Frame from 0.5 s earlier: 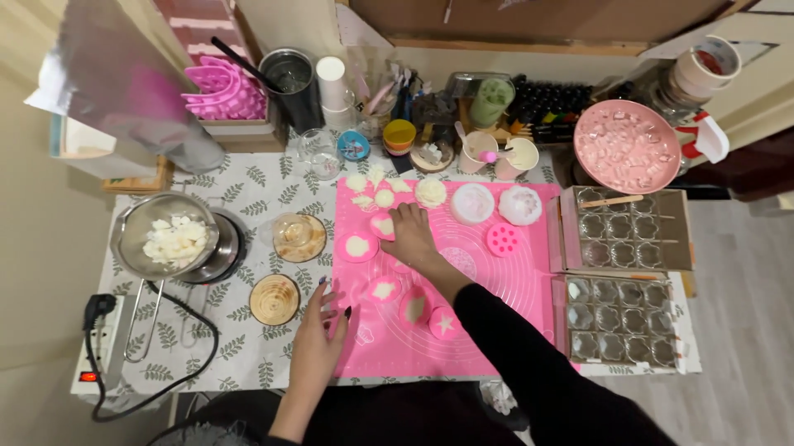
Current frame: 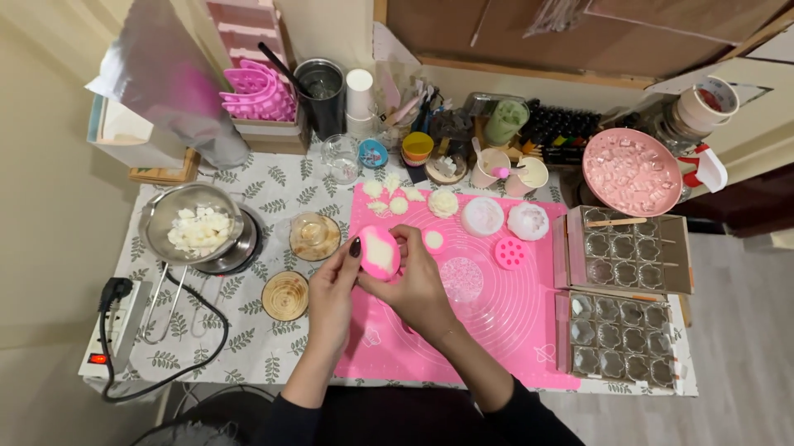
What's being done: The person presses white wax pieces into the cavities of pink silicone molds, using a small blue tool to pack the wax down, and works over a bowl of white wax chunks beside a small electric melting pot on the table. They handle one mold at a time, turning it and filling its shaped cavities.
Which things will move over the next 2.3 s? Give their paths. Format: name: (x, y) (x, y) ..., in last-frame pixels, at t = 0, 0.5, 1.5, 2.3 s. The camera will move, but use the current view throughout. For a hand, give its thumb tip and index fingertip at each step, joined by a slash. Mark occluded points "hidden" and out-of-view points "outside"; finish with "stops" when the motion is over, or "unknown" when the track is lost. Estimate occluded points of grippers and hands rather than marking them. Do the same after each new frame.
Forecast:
oval pink silicone mold with white wax: (378, 253) (350, 265) (331, 271) (338, 275)
left hand: (351, 253)/(358, 239) (330, 253)/(341, 241) (307, 250)/(317, 251) (313, 248)/(318, 260)
right hand: (361, 276)/(389, 235) (369, 252)/(357, 246) (352, 262)/(345, 255) (359, 265)/(350, 258)

